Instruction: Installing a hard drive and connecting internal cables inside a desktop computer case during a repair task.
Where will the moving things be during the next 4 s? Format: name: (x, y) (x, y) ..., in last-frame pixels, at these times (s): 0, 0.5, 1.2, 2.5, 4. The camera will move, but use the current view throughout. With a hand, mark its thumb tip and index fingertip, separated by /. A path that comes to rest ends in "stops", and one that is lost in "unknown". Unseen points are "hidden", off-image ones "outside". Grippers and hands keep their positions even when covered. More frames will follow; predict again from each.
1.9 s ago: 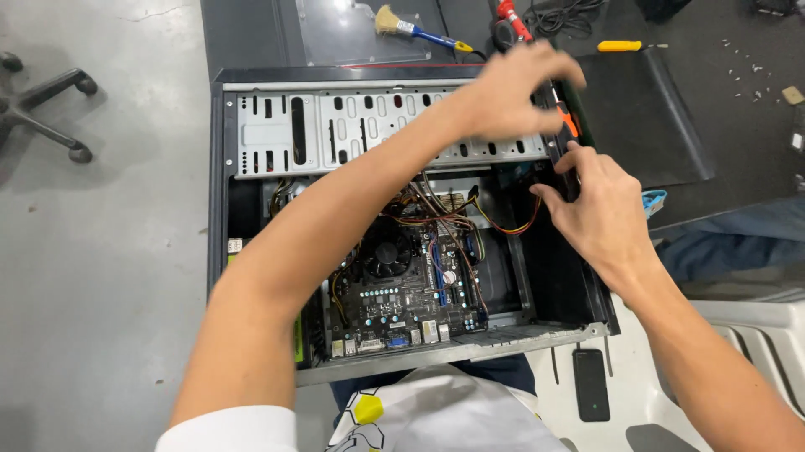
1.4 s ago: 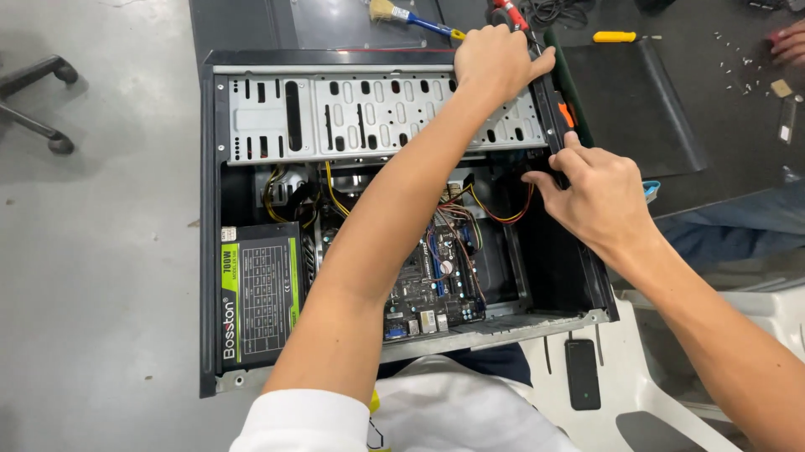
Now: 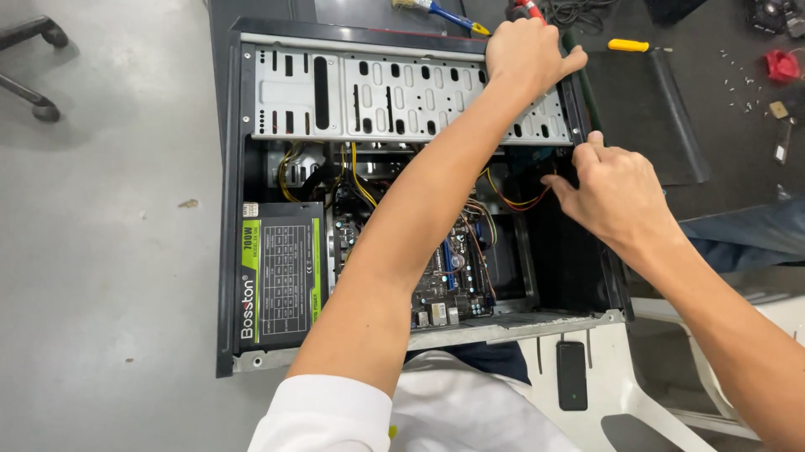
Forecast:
open black desktop computer case: (421, 198) (422, 204) (445, 207) (408, 199) (433, 198)
blue and yellow paintbrush: (443, 13) (443, 13) (443, 13) (443, 13) (458, 31)
left hand: (582, 47)/(540, 59) (583, 49)/(541, 65) (446, 183)/(432, 184) (234, 181)/(234, 211) (409, 12)/(364, 61)
right hand: (552, 181)/(592, 171) (558, 172)/(587, 177) (469, 190)/(464, 169) (579, 117)/(579, 118) (470, 46)/(479, 29)

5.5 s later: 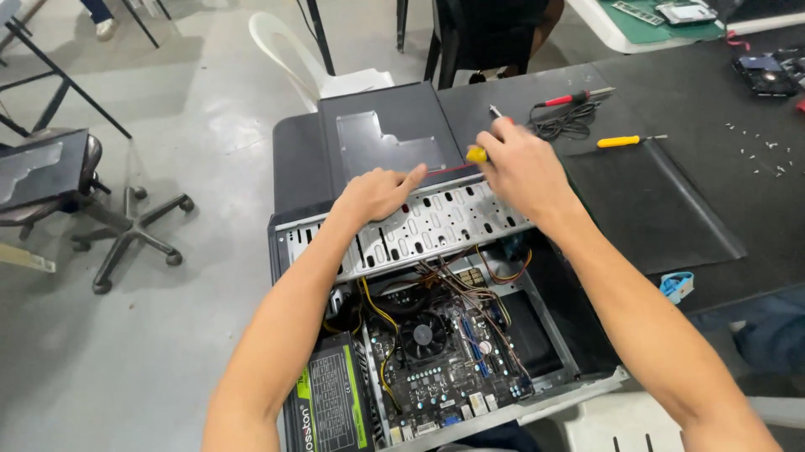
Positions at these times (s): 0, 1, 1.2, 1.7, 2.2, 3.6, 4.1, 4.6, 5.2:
open black desktop computer case: (434, 320) (432, 312) (435, 312) (434, 312) (440, 312) (441, 302) (438, 307) (425, 313) (420, 320)
blue and yellow paintbrush: (479, 154) (437, 217) (448, 192) (448, 195) (459, 198) (485, 192) (494, 191) (563, 170) (556, 194)
left hand: (426, 164)/(415, 186) (424, 167)/(403, 207) (424, 169)/(406, 203) (424, 168)/(409, 196) (435, 179)/(399, 203) (324, 192)/(320, 204) (322, 191)/(318, 196) (317, 195)/(317, 203) (317, 200)/(317, 210)
right hand: (481, 158)/(485, 151) (417, 226)/(425, 229) (434, 189)/(444, 194) (436, 204)/(448, 205) (443, 202)/(461, 206) (457, 177)/(479, 198) (460, 174)/(479, 192) (511, 144)/(537, 183) (512, 184)/(513, 175)

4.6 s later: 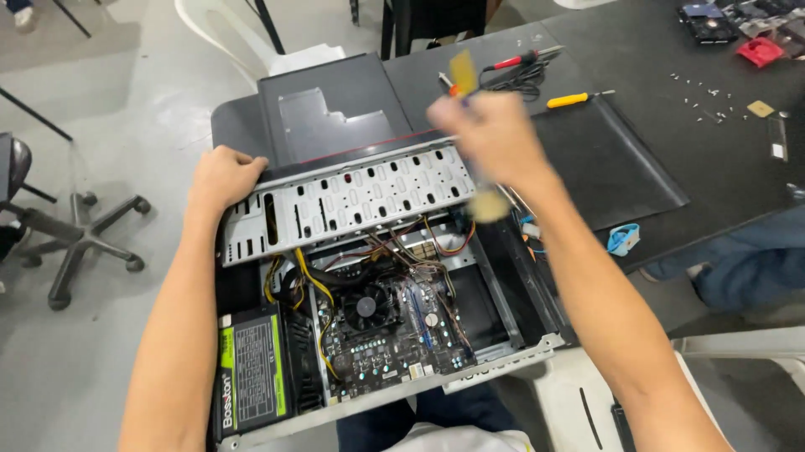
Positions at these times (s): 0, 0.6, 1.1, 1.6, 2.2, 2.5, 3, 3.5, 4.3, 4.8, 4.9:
open black desktop computer case: (375, 286) (371, 293) (369, 295) (368, 289) (374, 292) (380, 293) (389, 285) (393, 274) (382, 276) (388, 279) (389, 278)
blue and yellow paintbrush: (475, 132) (509, 167) (530, 153) (530, 130) (494, 164) (489, 102) (385, 44) (372, 141) (342, 148) (334, 173) (322, 168)
left hand: (258, 165)/(260, 173) (260, 171)/(261, 181) (262, 171)/(263, 177) (261, 164)/(262, 184) (265, 171)/(264, 180) (266, 170)/(267, 177) (258, 167)/(265, 177) (259, 167)/(255, 191) (358, 188)/(347, 123) (335, 168)/(341, 176) (323, 169)/(328, 161)
right hand: (436, 107)/(467, 149) (472, 156)/(473, 147) (492, 158)/(496, 130) (507, 139)/(504, 129) (468, 161)/(471, 148) (484, 109)/(496, 101) (373, 47)/(394, 58) (347, 135)/(378, 139) (310, 160)/(332, 149) (400, 101)/(415, 125) (400, 104)/(414, 130)

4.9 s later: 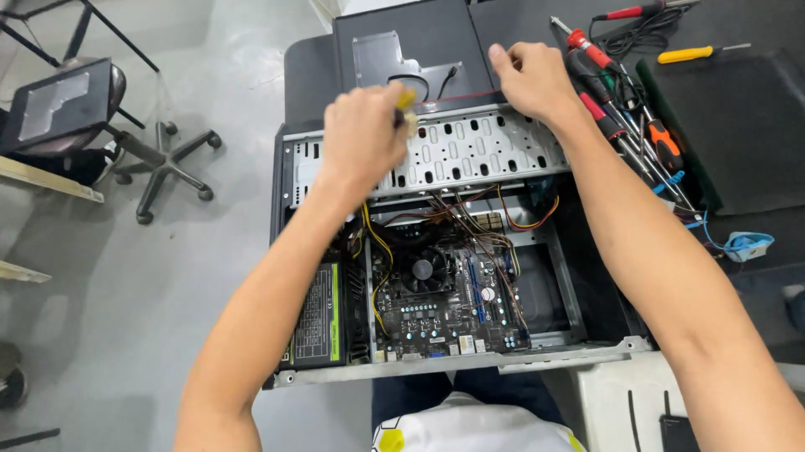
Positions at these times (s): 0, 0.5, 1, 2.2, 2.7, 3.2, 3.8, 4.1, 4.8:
blue and yellow paintbrush: (402, 113) (413, 137) (435, 161) (404, 131) (398, 109) (421, 124) (407, 111) (406, 108) (444, 125)
left hand: (404, 115)/(410, 106) (418, 139)/(434, 142) (454, 179)/(457, 168) (398, 162)/(398, 159) (398, 125)/(399, 127) (403, 136)/(418, 140) (405, 133)/(399, 133) (403, 124)/(395, 123) (459, 167)/(471, 172)
right hand: (496, 47)/(506, 80) (477, 75)/(509, 103) stops

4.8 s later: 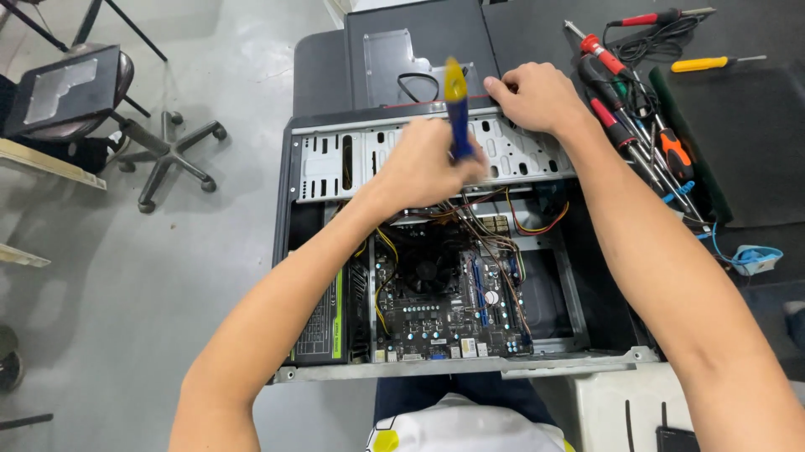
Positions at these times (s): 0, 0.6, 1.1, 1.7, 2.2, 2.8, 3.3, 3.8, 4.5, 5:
blue and yellow paintbrush: (459, 126) (464, 121) (425, 104) (428, 113) (405, 90) (391, 78) (394, 97) (409, 104) (403, 81) (467, 96)
left hand: (472, 170)/(484, 175) (472, 165)/(483, 174) (428, 137)/(427, 137) (419, 166)/(422, 160) (388, 127)/(379, 125) (397, 107)/(378, 120) (406, 135)/(396, 145) (422, 153)/(403, 155) (411, 116)/(395, 132) (463, 129)/(433, 114)
right hand: (488, 80)/(519, 109) (489, 80)/(517, 110) (490, 81)/(521, 110) (490, 81)/(518, 111) (490, 80)/(522, 109) (492, 80)/(517, 110) (493, 81)/(515, 112) (492, 81)/(515, 111) (491, 81)/(526, 107) (440, 90)/(446, 101)

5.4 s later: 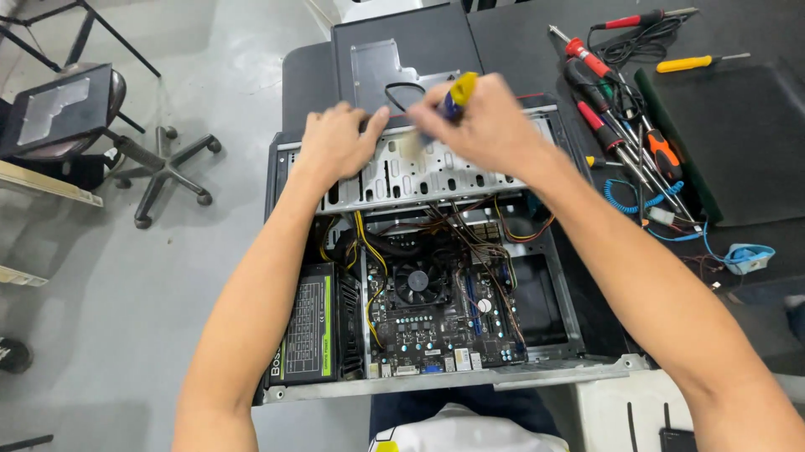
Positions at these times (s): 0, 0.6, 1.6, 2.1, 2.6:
blue and yellow paintbrush: (443, 113) (481, 90) (422, 145) (420, 154) (430, 131)
right hand: (420, 108)/(431, 132) (465, 71)/(513, 98) (397, 148)/(404, 170) (396, 149)/(420, 185) (401, 138)/(405, 148)

